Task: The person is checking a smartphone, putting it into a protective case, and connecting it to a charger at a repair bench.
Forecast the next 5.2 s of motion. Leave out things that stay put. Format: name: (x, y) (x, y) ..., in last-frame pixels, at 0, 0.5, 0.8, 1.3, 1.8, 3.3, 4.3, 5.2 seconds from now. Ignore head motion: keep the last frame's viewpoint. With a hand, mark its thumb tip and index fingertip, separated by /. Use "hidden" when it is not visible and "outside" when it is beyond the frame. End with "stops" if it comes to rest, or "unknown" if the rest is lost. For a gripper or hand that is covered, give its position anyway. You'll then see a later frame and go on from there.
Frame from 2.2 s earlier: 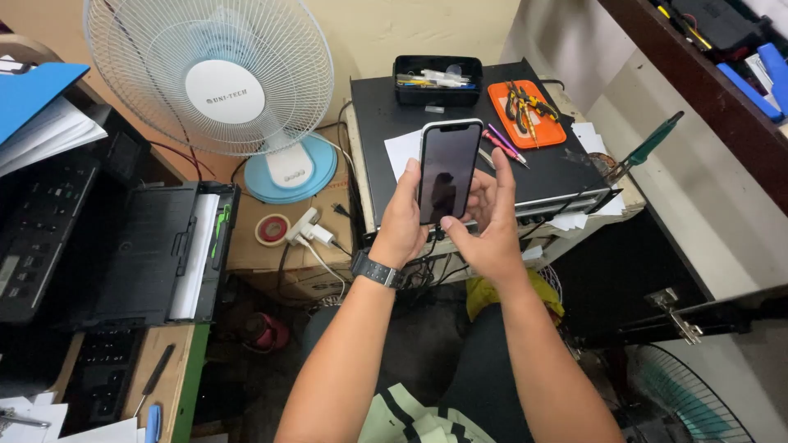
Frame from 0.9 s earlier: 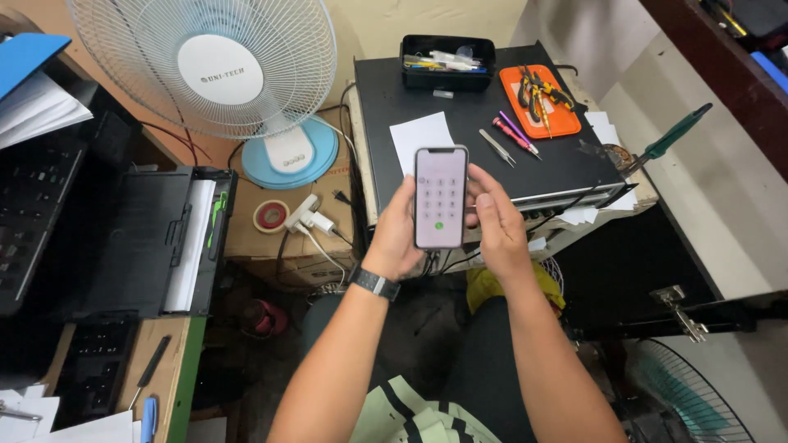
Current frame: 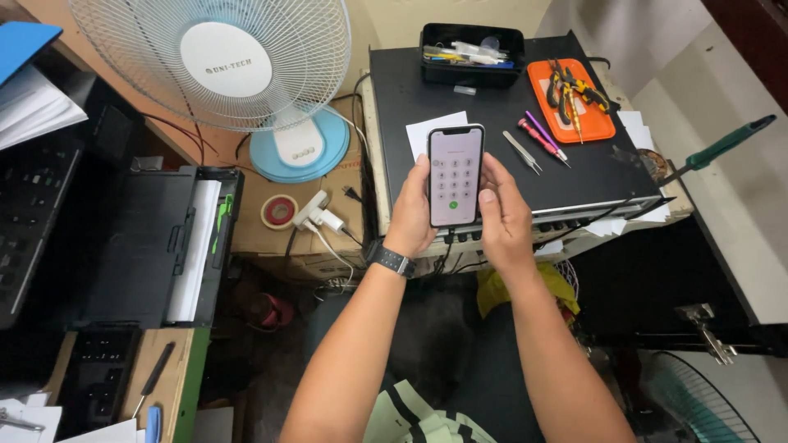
left hand: (425, 155)/(455, 150) (426, 154)/(457, 150) (428, 149)/(460, 150) (433, 157)/(461, 157) (439, 179)/(456, 170) (444, 195)/(456, 158) (422, 156)/(457, 152) (424, 157)/(459, 159)
right hand: (487, 189)/(485, 156) (471, 198)/(482, 154) (447, 203)/(447, 166) (464, 200)/(476, 161) (460, 206)/(464, 175) (474, 206)/(462, 198) (462, 217)/(467, 170) (467, 219)/(469, 172)

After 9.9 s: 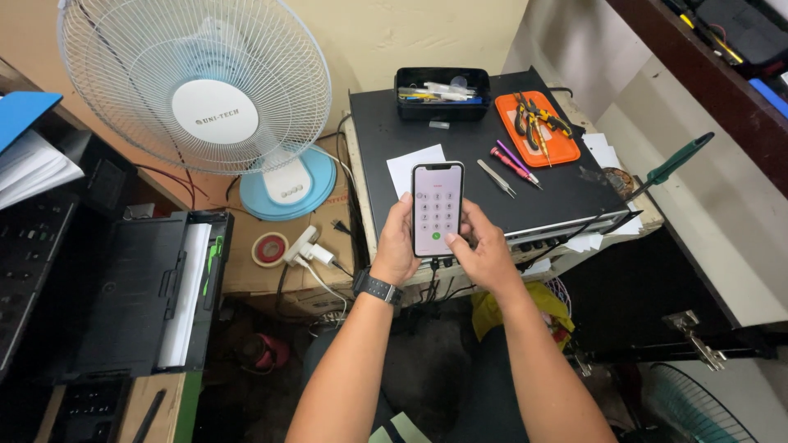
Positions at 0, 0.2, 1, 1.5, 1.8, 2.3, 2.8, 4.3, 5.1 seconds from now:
white smartphone: (437, 209) (437, 210) (436, 206) (437, 205) (436, 207) (442, 223) (447, 260) (503, 292) (506, 300)
left hand: (406, 189)/(439, 186) (407, 191)/(440, 189) (407, 185)/(438, 182) (406, 186)/(438, 185) (406, 187)/(440, 186) (411, 208)/(451, 202) (420, 260)/(470, 230) (505, 337)/(472, 256) (481, 324)/(481, 276)
right hand: (451, 234)/(449, 202) (451, 234)/(450, 201) (458, 241)/(458, 200) (449, 248)/(459, 198) (449, 245)/(461, 199) (455, 254)/(462, 210) (451, 283)/(463, 229) (535, 316)/(487, 239) (539, 333)/(498, 256)

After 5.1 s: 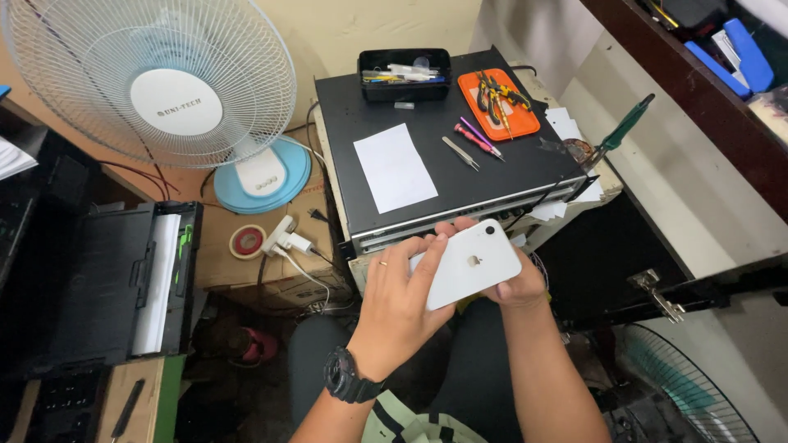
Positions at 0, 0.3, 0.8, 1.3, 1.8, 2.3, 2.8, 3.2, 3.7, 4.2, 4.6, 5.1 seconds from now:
white smartphone: (468, 262) (466, 262) (459, 261) (442, 250) (430, 251) (406, 249) (403, 251) (391, 261) (348, 252) (355, 258) (362, 261) (365, 262)
black charging cable: hidden hidden hidden hidden hidden hidden hidden hidden (398, 304) (383, 316) stops
left hand: (448, 288)/(441, 240) (448, 291)/(438, 238) (445, 293)/(433, 230) (460, 305)/(425, 229) (451, 301)/(415, 227) (428, 276)/(411, 230) (428, 281)/(410, 237) (411, 264)/(415, 236) (320, 236)/(368, 211) (304, 242)/(383, 221) (318, 245)/(392, 230) (323, 246)/(394, 230)
right hand: (499, 289)/(459, 222) (497, 287)/(457, 222) (487, 282)/(447, 220) (462, 235)/(439, 207) (444, 237)/(432, 210) (412, 255)/(418, 214) (459, 219)/(430, 211) (456, 223)/(426, 217) (409, 294)/(396, 289) (380, 316)/(376, 312) stops

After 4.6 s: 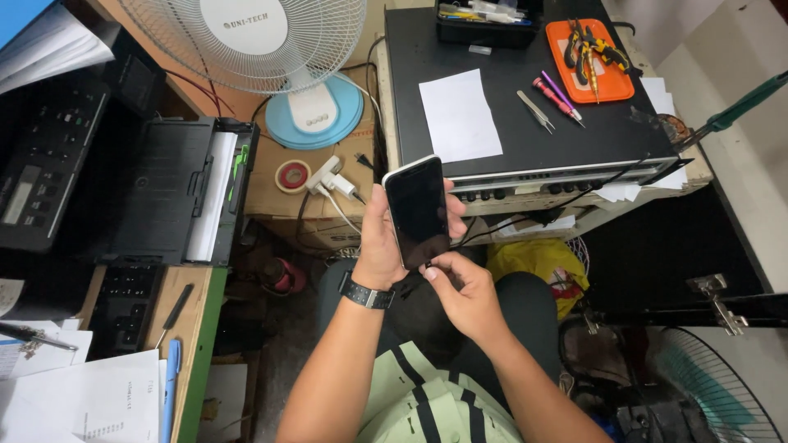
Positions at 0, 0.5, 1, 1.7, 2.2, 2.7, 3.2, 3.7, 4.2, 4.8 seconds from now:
white smartphone: (417, 212) (420, 213) (429, 218) (409, 214) (427, 212) (424, 209) (428, 211) (434, 211) (413, 186) (406, 183)
black charging cable: (425, 273) (426, 273) (422, 274) (422, 271) hidden hidden hidden hidden hidden (420, 254)
left hand: (376, 188)/(453, 185) (381, 190)/(455, 185) (390, 204)/(463, 194) (361, 194)/(449, 186) (388, 184)/(451, 177) (381, 184)/(445, 178) (384, 183)/(445, 179) (396, 181)/(455, 174) (366, 156)/(448, 156) (357, 155)/(448, 153)
right hand: (424, 270)/(423, 264) (426, 270)/(421, 266) (425, 269)/(422, 268) (449, 260)/(452, 249) (410, 263)/(408, 216) (437, 232)/(438, 193) (443, 222)/(442, 184) (427, 229)/(424, 183) (411, 278)/(402, 244) (440, 261)/(436, 233)

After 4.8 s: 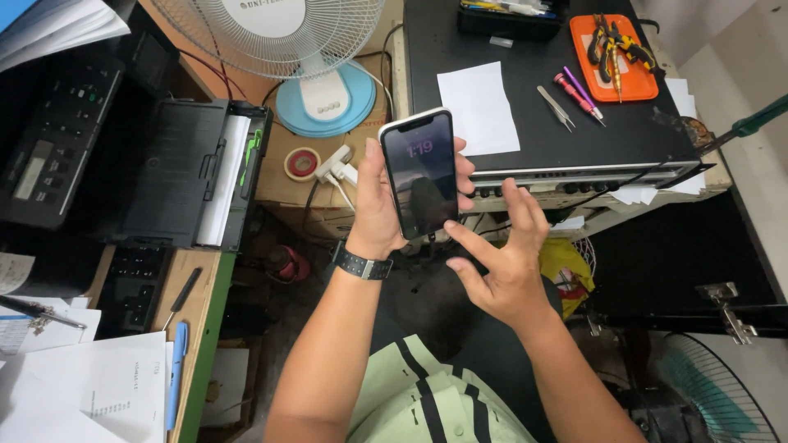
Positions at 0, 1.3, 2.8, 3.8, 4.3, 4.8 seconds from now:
white smartphone: (421, 175) (435, 185) (433, 183) (445, 193) (444, 190) (433, 185)
left hand: (373, 144)/(465, 146) (389, 147)/(468, 148) (387, 147)/(467, 149) (408, 157)/(473, 165) (406, 155)/(467, 153) (391, 151)/(466, 155)
right hand: (451, 256)/(448, 227) (467, 214)/(459, 187) (449, 208)/(446, 177) (442, 207)/(434, 172) (459, 192)/(460, 155) (452, 224)/(450, 189)

